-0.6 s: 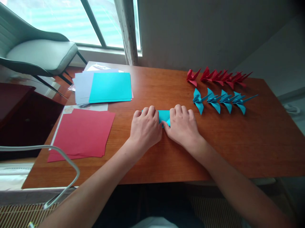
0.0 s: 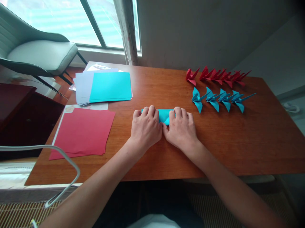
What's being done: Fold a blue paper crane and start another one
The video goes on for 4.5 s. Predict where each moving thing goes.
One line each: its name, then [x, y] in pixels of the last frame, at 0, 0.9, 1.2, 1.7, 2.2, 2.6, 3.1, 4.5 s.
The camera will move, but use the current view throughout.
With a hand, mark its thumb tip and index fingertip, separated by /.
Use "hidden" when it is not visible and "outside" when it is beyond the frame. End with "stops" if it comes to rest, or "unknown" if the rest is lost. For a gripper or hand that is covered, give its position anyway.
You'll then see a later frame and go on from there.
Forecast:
blue origami paper sheet: [163, 117] [162, 117] [161, 114] [158, 117] [158, 118] [159, 117] [159, 118] [159, 108]
left hand: [160, 122]/[158, 119] [160, 121]/[158, 118] [159, 121]/[158, 119] [139, 123]/[154, 117] [160, 147]/[158, 128] [161, 148]/[159, 127] [161, 146]/[159, 126] [150, 113]/[149, 111]
right hand: [164, 122]/[170, 115] [173, 125]/[165, 115] [167, 130]/[160, 120] [168, 131]/[160, 121] [166, 133]/[159, 122] [164, 139]/[159, 126] [183, 139]/[179, 125] [170, 108]/[169, 104]

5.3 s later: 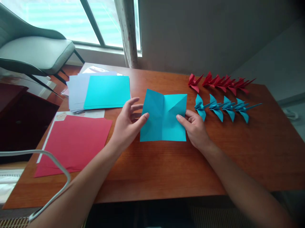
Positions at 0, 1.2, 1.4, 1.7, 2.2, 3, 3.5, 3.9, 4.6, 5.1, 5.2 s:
blue origami paper sheet: [163, 117] [160, 123] [158, 119] [162, 121] [165, 119] [160, 116] [162, 115] [162, 114] [163, 114] [164, 116] [164, 116]
left hand: [151, 114]/[146, 102] [157, 123]/[154, 129] [151, 123]/[148, 130] [153, 124]/[152, 130] [154, 118]/[155, 118] [148, 113]/[150, 112] [150, 114]/[150, 116] [148, 111]/[149, 116] [157, 118]/[151, 106] [156, 121]/[151, 109] [156, 122]/[148, 101]
right hand: [176, 116]/[175, 118] [170, 120]/[170, 114] [168, 131]/[167, 110] [172, 127]/[174, 106] [179, 114]/[184, 102] [181, 124]/[172, 118] [178, 122]/[173, 119] [177, 118]/[175, 120] [173, 126]/[171, 121] [176, 119]/[184, 96] [177, 118]/[184, 97]

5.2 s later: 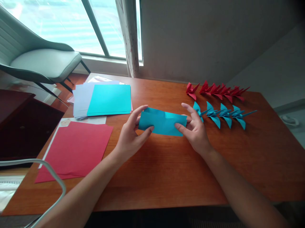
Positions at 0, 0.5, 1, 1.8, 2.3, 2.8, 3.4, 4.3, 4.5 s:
blue origami paper sheet: [163, 123] [160, 129] stops
left hand: [155, 128]/[148, 108] [155, 125]/[151, 122] [153, 125]/[147, 126] [154, 124]/[147, 126] [154, 124]/[147, 126] [151, 121]/[147, 121] stops
right hand: [175, 125]/[181, 104] [171, 128]/[171, 120] [175, 123]/[178, 120] [176, 121]/[177, 121] [177, 120]/[177, 122] [179, 118]/[179, 118] stops

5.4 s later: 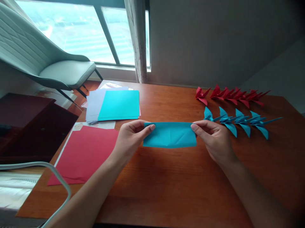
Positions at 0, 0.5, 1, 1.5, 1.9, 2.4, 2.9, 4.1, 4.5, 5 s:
blue origami paper sheet: [170, 135] [170, 135] [170, 135] [170, 135] [170, 134] [169, 134] [169, 133] [169, 144] stops
left hand: [158, 127]/[154, 128] [159, 128]/[154, 129] [158, 127]/[155, 128] [158, 127]/[154, 129] [159, 128]/[155, 128] [158, 127]/[154, 127] [158, 126]/[153, 126] [154, 135]/[154, 136] [154, 135]/[157, 130] [159, 138]/[167, 140]
right hand: [191, 126]/[191, 126] [191, 127]/[192, 126] [191, 127]/[192, 125] [191, 127]/[191, 125] [191, 127]/[192, 125] [191, 127]/[191, 125] [191, 126]/[191, 125] [185, 137]/[186, 139] [185, 137]/[186, 139] [180, 139]/[177, 140]

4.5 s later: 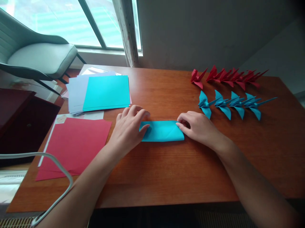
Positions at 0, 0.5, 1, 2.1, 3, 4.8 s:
left hand: [146, 124]/[149, 118] [151, 126]/[160, 127] [159, 130]/[160, 129] [163, 140]/[162, 133] [163, 146]/[163, 132] [147, 166]/[162, 143]
right hand: [178, 124]/[179, 125] [173, 126]/[170, 127] [166, 127]/[169, 124] [167, 138]/[170, 130] [170, 142]/[166, 128] [183, 152]/[170, 142]

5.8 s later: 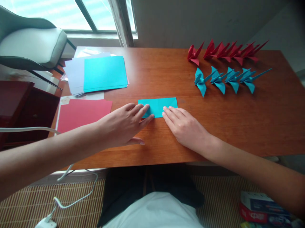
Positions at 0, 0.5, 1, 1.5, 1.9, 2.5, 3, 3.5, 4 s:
blue origami paper sheet: [158, 108] [159, 108] [159, 107] [160, 107] [160, 98] [160, 94] [159, 86] [164, 68] [165, 69]
left hand: [144, 142]/[154, 117] [133, 150]/[137, 121] [170, 143]/[162, 118] [170, 142]/[163, 117] [157, 117]/[152, 91] [152, 91]/[148, 94] [151, 87]/[149, 87] [165, 77]/[163, 84] [160, 77]/[159, 86]
right hand: [171, 124]/[164, 114] [171, 125]/[163, 114] [176, 96]/[172, 92] [178, 100]/[173, 98] [173, 97]/[175, 98] [177, 88]/[176, 89] [166, 89]/[166, 93] [166, 71]/[164, 82] [164, 76]/[163, 84]

